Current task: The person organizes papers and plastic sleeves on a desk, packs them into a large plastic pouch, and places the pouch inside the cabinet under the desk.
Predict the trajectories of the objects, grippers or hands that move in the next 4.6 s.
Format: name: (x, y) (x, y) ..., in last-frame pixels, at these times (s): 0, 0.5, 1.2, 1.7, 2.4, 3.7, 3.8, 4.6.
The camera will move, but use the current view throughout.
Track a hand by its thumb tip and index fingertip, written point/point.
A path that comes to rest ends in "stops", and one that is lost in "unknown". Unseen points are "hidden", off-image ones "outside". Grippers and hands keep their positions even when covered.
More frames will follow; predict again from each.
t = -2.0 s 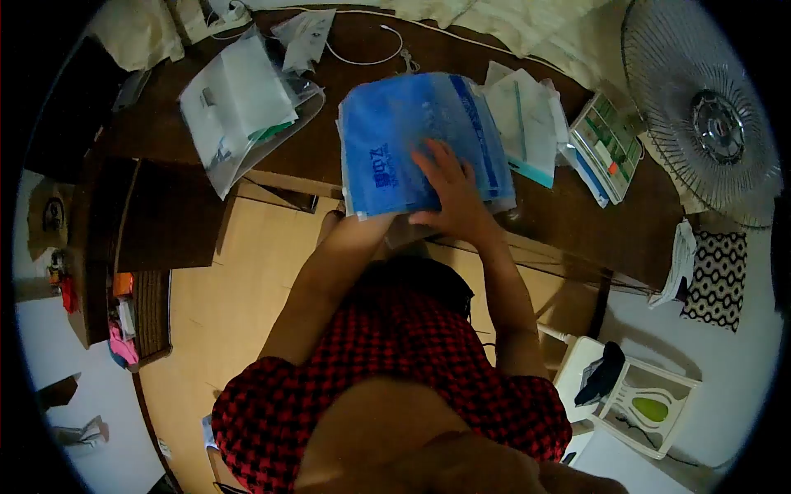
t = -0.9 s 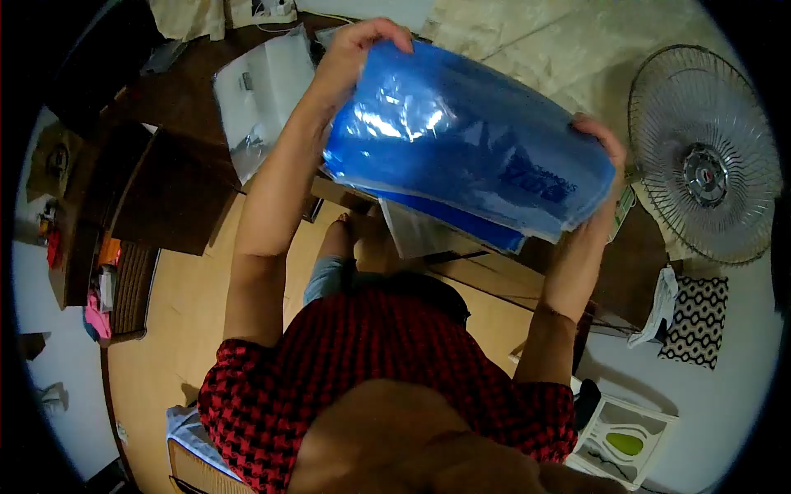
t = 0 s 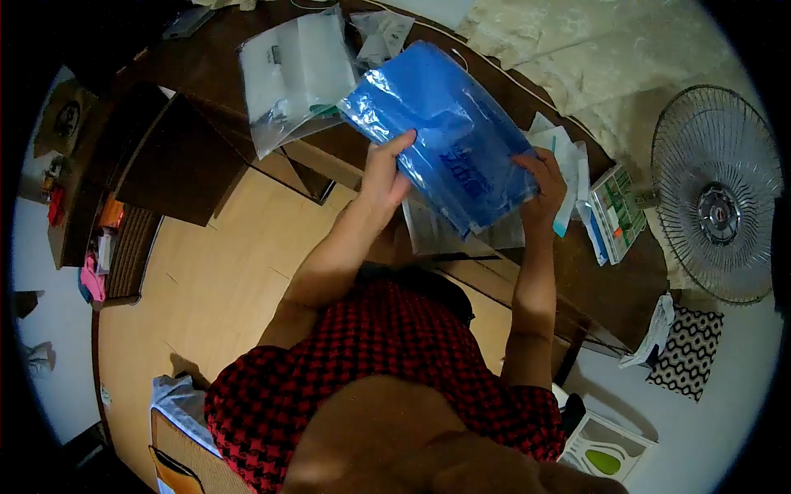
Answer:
blue printed plastic bag: (441, 136) (430, 125) (433, 150) (391, 166) (379, 192) (335, 92) (316, 82) (266, 67)
left hand: (402, 125)/(408, 111) (396, 129)/(393, 108) (372, 138)/(373, 113) (311, 140)/(334, 120) (315, 138)/(293, 116) (292, 94)/(289, 91) (291, 95)/(288, 93) (284, 100)/(280, 95)
right hand: (517, 172)/(519, 154) (477, 178)/(489, 155) (500, 191)/(512, 168) (460, 194)/(455, 193) (398, 229)/(394, 204) (348, 108)/(347, 102) (328, 97)/(325, 88) (287, 77)/(287, 75)

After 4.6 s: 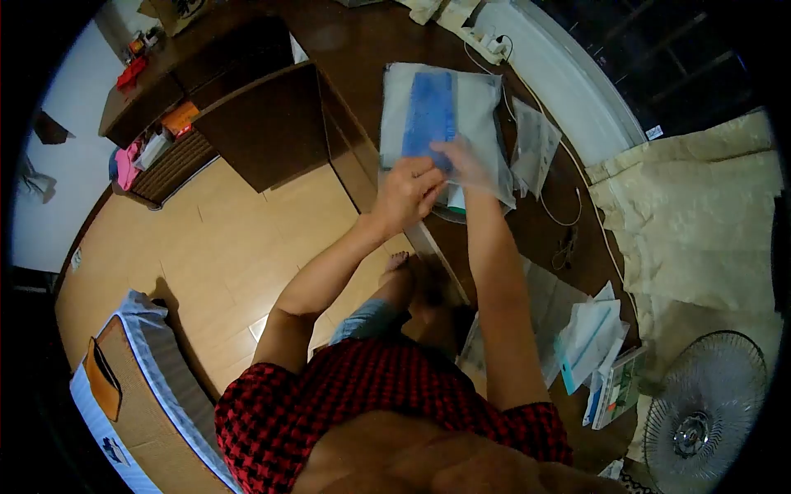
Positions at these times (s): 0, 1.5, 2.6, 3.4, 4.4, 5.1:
blue printed plastic bag: (429, 120) (410, 114) stops
clear plastic sleeve with printed text: (544, 315) (524, 326) (517, 302) (491, 305) (450, 283) (433, 278)
left hand: (440, 186)/(442, 180) (481, 314)/(486, 307) (482, 313)/(489, 303) (466, 303)/(465, 293) (441, 284)/(451, 263) (424, 281)/(431, 261)
right hand: (441, 143)/(439, 137) (518, 346)/(529, 335) (505, 328)/(524, 309) (514, 320)/(522, 308) (463, 290)/(467, 272) (464, 240)/(465, 222)

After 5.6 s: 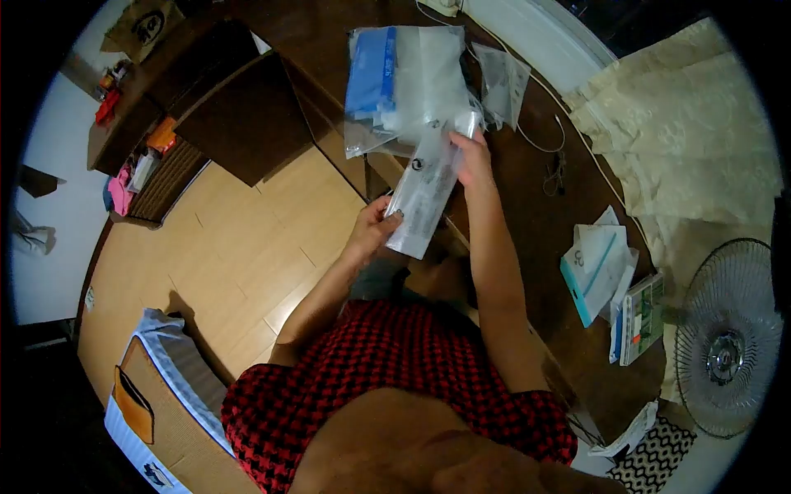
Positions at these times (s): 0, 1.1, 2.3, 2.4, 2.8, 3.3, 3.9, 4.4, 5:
clear plastic sleeve with printed text: (429, 183) (426, 94) hidden hidden hidden hidden hidden hidden hidden
clear plastic sleeve with label and recycling marks: (501, 84) (501, 84) (526, 198) (525, 207) (539, 227) (498, 240) (495, 246) (506, 249) (517, 237)
left hand: (403, 214)/(407, 204) (433, 132)/(435, 115) (493, 202)/(486, 177) (504, 209)/(495, 183) (519, 218)/(516, 209) (482, 233)/(480, 227) (500, 243)/(504, 240) (477, 277)/(493, 276) (473, 227)/(481, 217)
right hand: (453, 134)/(462, 113) (421, 115)/(417, 101) (561, 250)/(556, 232) (563, 264)/(560, 247) (567, 262)/(564, 237) (548, 296)/(536, 286) (534, 264)/(552, 253) (551, 300)/(556, 284) (546, 288)/(550, 280)

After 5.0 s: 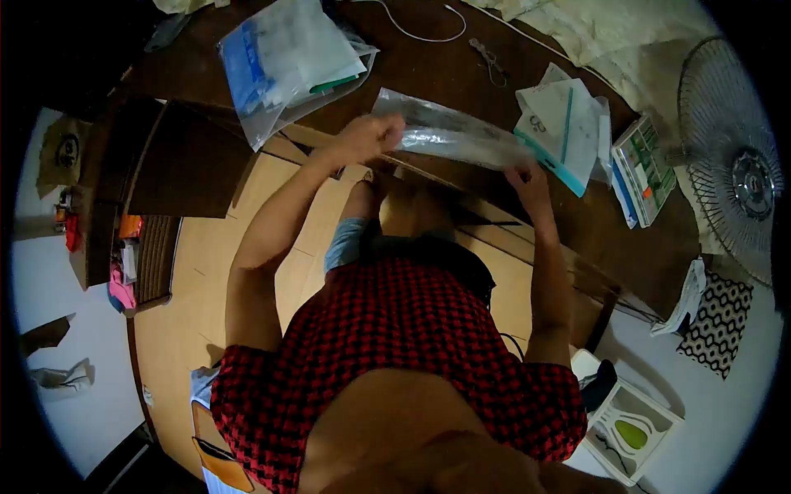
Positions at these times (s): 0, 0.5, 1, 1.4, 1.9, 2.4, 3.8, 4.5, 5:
clear plastic sleeve with label and recycling marks: (454, 133) (448, 131) (445, 130) (420, 144) (367, 146) (310, 99) (305, 41) hidden hidden
white pouch with cat logo: (554, 115) (554, 115) (554, 115) (554, 115) (554, 115) (554, 115) (554, 115) (531, 93) (498, 97)
clear zip bag with blue strip: (585, 128) (585, 128) (585, 128) (585, 128) (585, 128) (585, 128) (585, 128) (571, 128) (536, 127)
white pouch with teal header: (559, 137) (559, 137) (559, 137) (559, 137) (559, 137) (559, 137) (559, 137) (553, 126) (521, 125)
left hand: (389, 144)/(394, 131) (379, 124)/(380, 120) (381, 101)/(370, 93) (379, 118)/(377, 116) (313, 112)/(310, 103) (279, 76)/(268, 51) (297, 79)/(289, 58) (438, 138)/(444, 120) (455, 119)/(462, 87)
right hand: (507, 170)/(507, 159) (508, 155)/(511, 156) (507, 158)/(523, 138) (486, 146)/(485, 119) (430, 168)/(422, 160) (365, 129)/(359, 123) (317, 66)/(320, 58) (517, 126)/(524, 118) (539, 149)/(558, 137)

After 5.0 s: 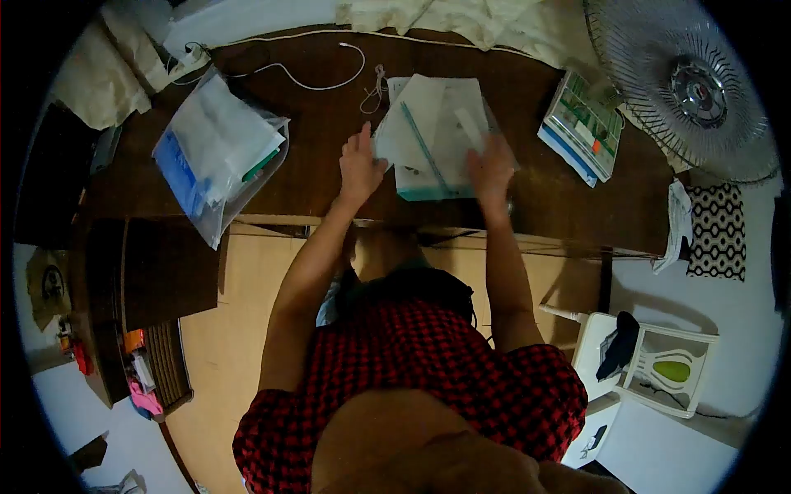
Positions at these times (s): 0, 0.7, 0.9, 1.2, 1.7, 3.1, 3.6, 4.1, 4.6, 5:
white pouch with cat logo: (412, 121) (365, 135) (357, 128) (355, 145) (349, 166) (318, 179) (329, 189) (331, 188) (308, 175) (338, 128)
clear zip bag with blue strip: (460, 133) (466, 126) (463, 106) (450, 59) (350, 168) (323, 184) (333, 193) (337, 192) (313, 177) (347, 126)
white pouch with teal header: (436, 143) (436, 143) (436, 143) (436, 143) (436, 143) (461, 139) (452, 148) (447, 153) (424, 159) (419, 171)
left hand: (379, 159)/(374, 126) (335, 173)/(337, 150) (328, 153)/(326, 144) (314, 162)/(319, 158) (309, 174)/(315, 169) (287, 206)/(282, 196) (313, 214)/(308, 203) (315, 215)/(311, 205) (291, 214)/(283, 204) (334, 172)/(312, 163)
right hand: (469, 154)/(484, 134) (487, 140)/(494, 131) (482, 132)/(486, 122) (470, 113)/(469, 101) (398, 177)/(378, 171) (489, 144)/(495, 141) (486, 165)/(493, 152) (465, 174)/(468, 158) (468, 186)/(464, 169) (455, 193)/(455, 177)

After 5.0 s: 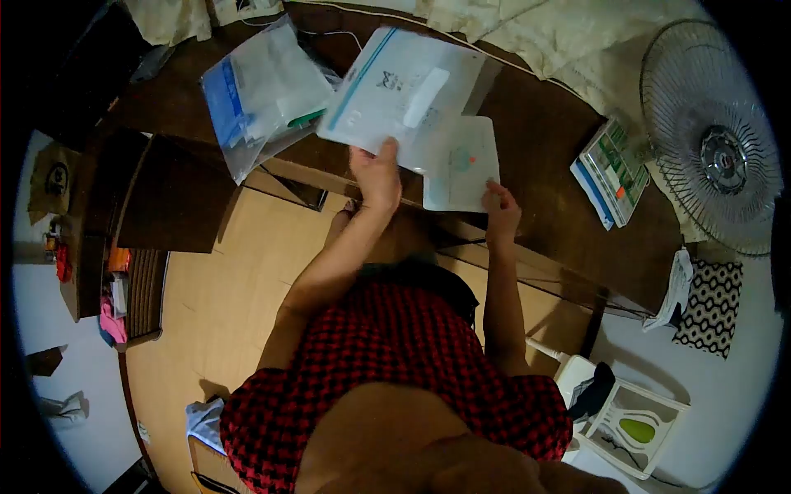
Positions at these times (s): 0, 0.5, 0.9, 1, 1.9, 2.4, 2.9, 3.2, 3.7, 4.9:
white pouch with cat logo: (405, 99) (435, 140) (456, 160) (455, 161) (424, 163) (385, 161) (400, 175) (407, 176) (398, 179) (305, 112)
clear zip bag with blue strip: (417, 99) (433, 138) (445, 157) (443, 159) (410, 164) (382, 164) (389, 178) (395, 177) (386, 182) (301, 114)
white pouch with teal header: (462, 164) (465, 161) (452, 165) (448, 167) (389, 169) (369, 169) (370, 183) (379, 183) (369, 187) (291, 115)
left hand: (389, 138)/(371, 123) (427, 185)/(427, 161) (434, 204)/(443, 180) (434, 207)/(438, 191) (398, 188)/(398, 168) (404, 190)/(364, 151) (319, 144)/(315, 140) (277, 123)/(271, 122) (259, 109)/(263, 103) (258, 103)/(266, 97)
right hand: (488, 196)/(491, 181) (478, 197)/(484, 177) (476, 189)/(484, 174) (478, 186)/(482, 175) (433, 203)/(436, 184) (392, 206)/(397, 169) (404, 200)/(408, 172) (412, 197)/(416, 170) (408, 200)/(409, 177) (318, 98)/(314, 94)

